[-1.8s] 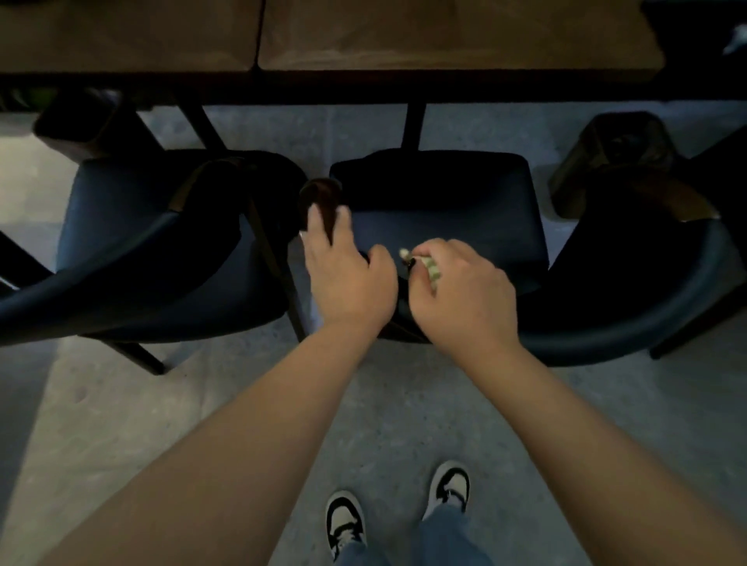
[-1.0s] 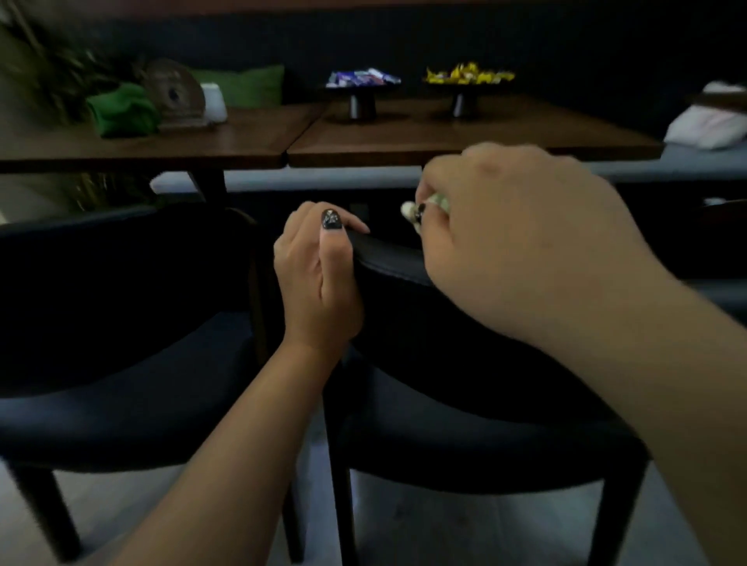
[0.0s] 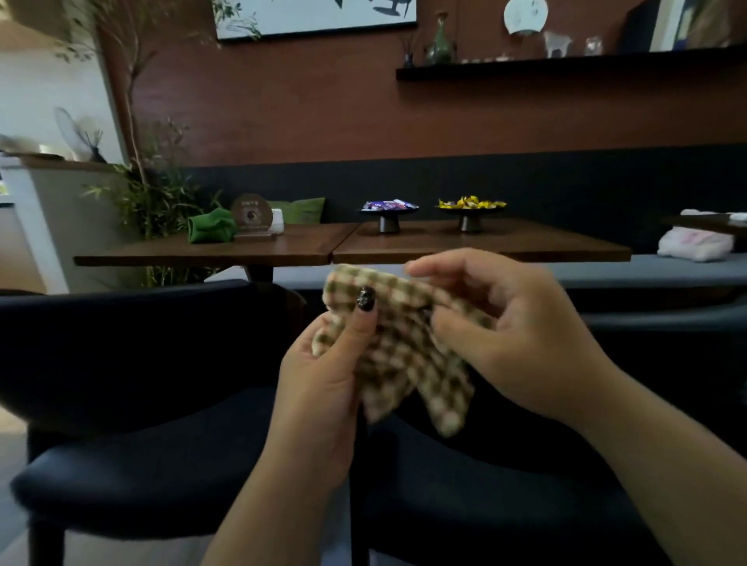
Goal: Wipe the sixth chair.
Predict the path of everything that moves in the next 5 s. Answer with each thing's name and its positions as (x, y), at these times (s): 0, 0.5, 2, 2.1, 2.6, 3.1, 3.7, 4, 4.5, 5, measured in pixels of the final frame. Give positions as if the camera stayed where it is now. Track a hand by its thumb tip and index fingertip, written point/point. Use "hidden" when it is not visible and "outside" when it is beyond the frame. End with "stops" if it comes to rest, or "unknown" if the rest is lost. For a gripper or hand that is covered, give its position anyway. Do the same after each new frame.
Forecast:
green and beige checkered cloth: (394, 344) (436, 516) (354, 369) (352, 351) (396, 382) (382, 404) (411, 359) (408, 379) (428, 382) (487, 327)
left hand: (378, 309)/(388, 309) (433, 481)/(428, 454) (368, 377)/(353, 357) (370, 358)/(359, 340) (445, 418)/(404, 378) (404, 396)/(388, 383) (467, 447)/(476, 399) (382, 391)/(382, 351) (434, 279)/(440, 306) (442, 281)/(431, 316)
right hand: (427, 316)/(399, 279) (450, 486)/(447, 466) (475, 289)/(524, 334) (476, 288)/(524, 333) (474, 283)/(523, 337) (472, 287)/(526, 337) (448, 397)/(429, 371) (440, 399)/(426, 361) (464, 393)/(440, 357) (507, 362)/(489, 314)

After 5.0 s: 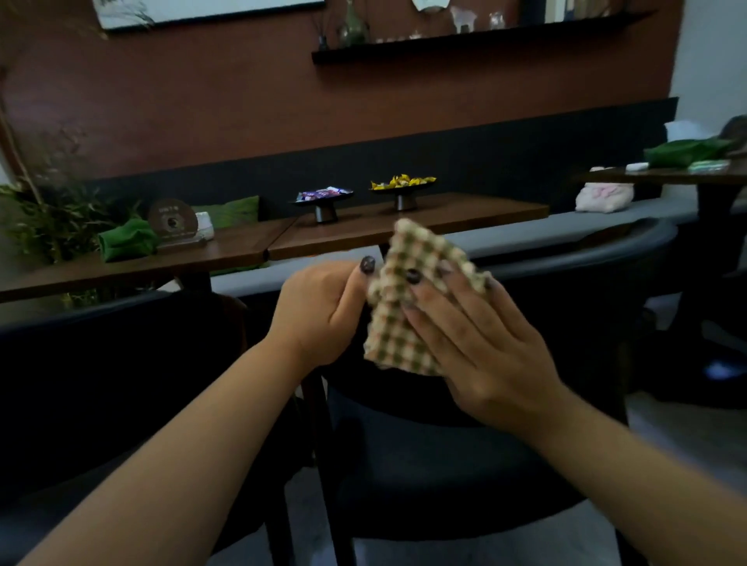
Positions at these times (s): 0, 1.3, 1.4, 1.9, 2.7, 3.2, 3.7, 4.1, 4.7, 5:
green and beige checkered cloth: (414, 298) (679, 245) (676, 247) (661, 278) (631, 333) (687, 229) (649, 310) (689, 241) (694, 247) (640, 275)
left hand: (365, 259)/(365, 296) (590, 276)/(618, 225) (589, 275)/(617, 225) (584, 279)/(607, 227) (590, 274)/(606, 230) (576, 275)/(605, 228) (573, 280)/(603, 230) (586, 278)/(602, 231) (567, 248)/(544, 265) (494, 248)/(443, 303)
right hand: (438, 327)/(413, 284) (656, 260)/(636, 257) (655, 261)/(632, 261) (637, 289)/(621, 282) (600, 324)/(593, 327) (667, 267)/(686, 217) (629, 335)/(625, 307) (665, 279)/(672, 238) (651, 288)/(682, 233) (586, 319)/(603, 272)

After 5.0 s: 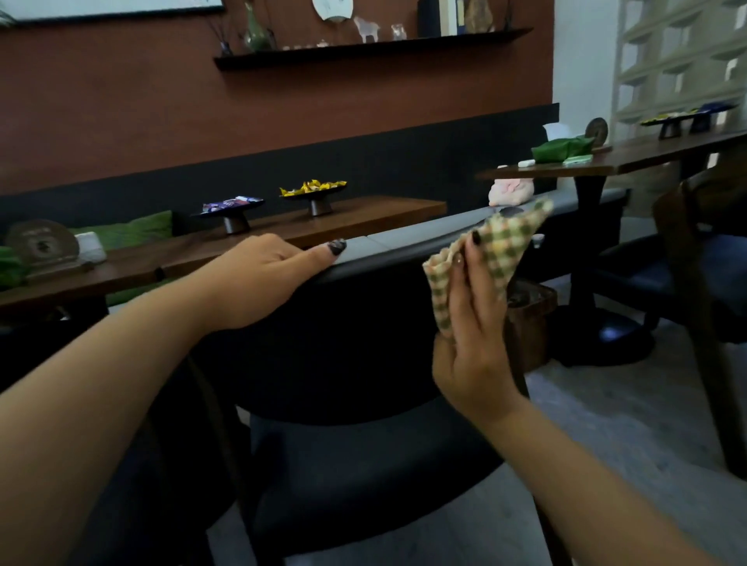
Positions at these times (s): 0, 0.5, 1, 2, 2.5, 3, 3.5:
green and beige checkered cloth: (484, 257) (285, 418) (312, 445) (294, 384) (301, 309) (328, 406) (464, 260)
left hand: (345, 242)/(316, 302) (245, 263)/(242, 297) (245, 261)/(237, 312) (240, 263)/(231, 298) (245, 265)/(223, 307) (240, 265)/(239, 298) (424, 224)/(412, 264)
right hand: (448, 302)/(456, 257) (334, 424)/(313, 413) (361, 449)/(353, 439) (318, 370)/(305, 353) (311, 315)/(316, 305) (346, 407)/(349, 399) (484, 261)/(493, 239)

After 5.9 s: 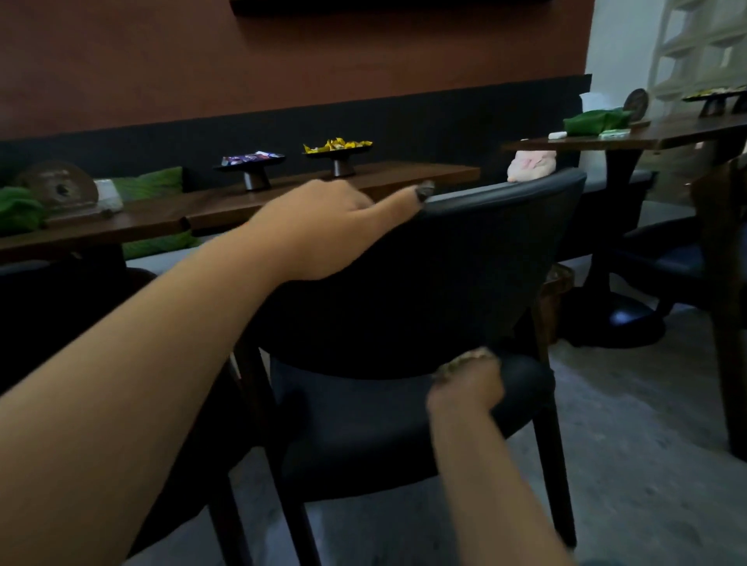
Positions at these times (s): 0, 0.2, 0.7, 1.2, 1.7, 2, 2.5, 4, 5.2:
green and beige checkered cloth: hidden (537, 300) (537, 263) (446, 251) (312, 443) (318, 438) (414, 419) (288, 454) (540, 391)
left hand: (427, 189)/(373, 252) (371, 187)/(328, 245) (355, 185)/(325, 244) (298, 230)/(317, 217) (237, 466)/(236, 437) (273, 475)/(275, 448) (321, 479)/(275, 471) (237, 507)/(287, 491) (359, 467)/(361, 470)

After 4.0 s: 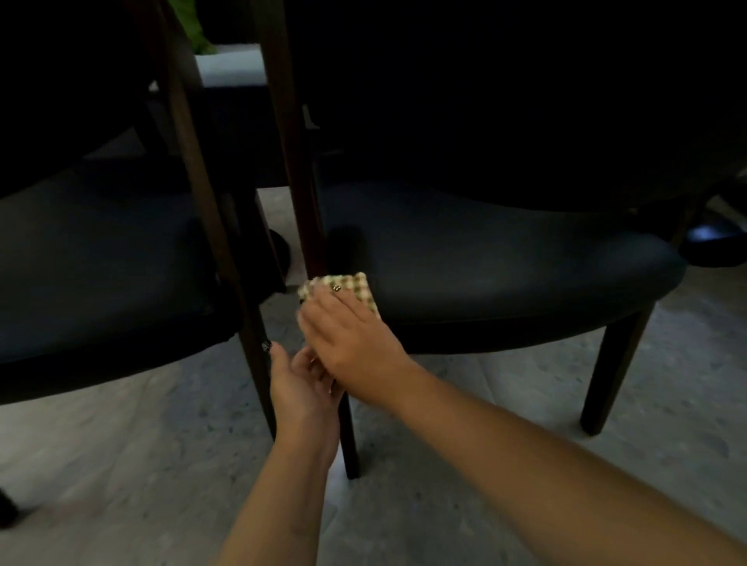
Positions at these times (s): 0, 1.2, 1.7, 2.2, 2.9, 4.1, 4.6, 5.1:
green and beige checkered cloth: (341, 294) (665, 280) (491, 326) (387, 271) (631, 260) (302, 230) (303, 222) (293, 149)
left hand: (276, 339)/(332, 333) (425, 323)/(415, 329) (378, 311)/(403, 319) (352, 317)/(383, 309) (408, 322)/(419, 332) (239, 357)/(287, 346) (244, 299)/(286, 290) (270, 286)/(310, 283)
right hand: (322, 331)/(305, 308) (641, 294)/(666, 268) (491, 326)/(539, 284) (368, 304)/(355, 265) (644, 272)/(634, 242) (303, 221)/(305, 198) (287, 276)/(294, 256) (275, 222)/(285, 190)

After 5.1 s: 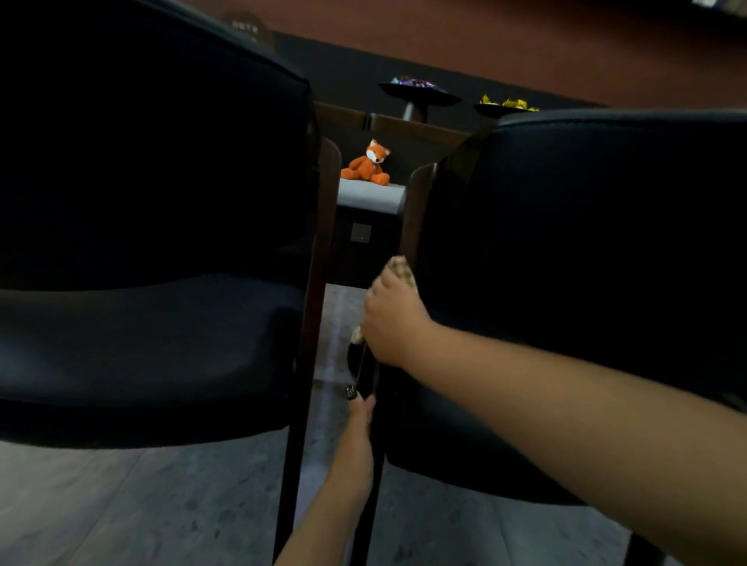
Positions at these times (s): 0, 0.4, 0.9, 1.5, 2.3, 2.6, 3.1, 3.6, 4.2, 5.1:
green and beige checkered cloth: (394, 278) (412, 194) (384, 364) outside outside outside outside (714, 316) (732, 291) outside
left hand: (354, 387)/(377, 390) (345, 384)/(379, 391) (306, 380)/(350, 378) outside outside outside outside outside outside outside
right hand: (366, 331)/(376, 305) (377, 234)/(393, 191) (388, 395)/(364, 354) outside outside outside outside (722, 311)/(700, 301) (744, 279)/(723, 261) outside

